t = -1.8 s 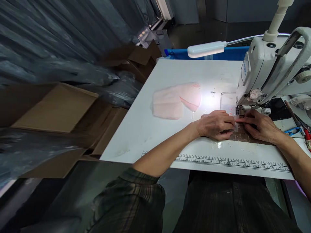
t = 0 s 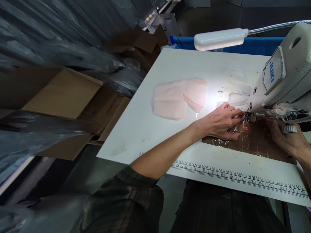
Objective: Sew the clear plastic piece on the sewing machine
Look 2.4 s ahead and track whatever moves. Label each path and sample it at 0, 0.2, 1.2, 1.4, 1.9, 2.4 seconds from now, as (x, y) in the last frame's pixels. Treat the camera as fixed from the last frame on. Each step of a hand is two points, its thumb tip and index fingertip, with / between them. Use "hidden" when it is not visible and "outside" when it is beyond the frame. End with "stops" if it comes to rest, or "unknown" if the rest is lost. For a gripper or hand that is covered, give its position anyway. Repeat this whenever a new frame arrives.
clear plastic piece: (242, 121) (243, 121) (238, 109) stops
left hand: (238, 133)/(243, 120) (239, 131)/(244, 117) (243, 72)/(243, 67) (231, 76)/(233, 66) (221, 84)/(227, 84) (220, 82)/(224, 81)

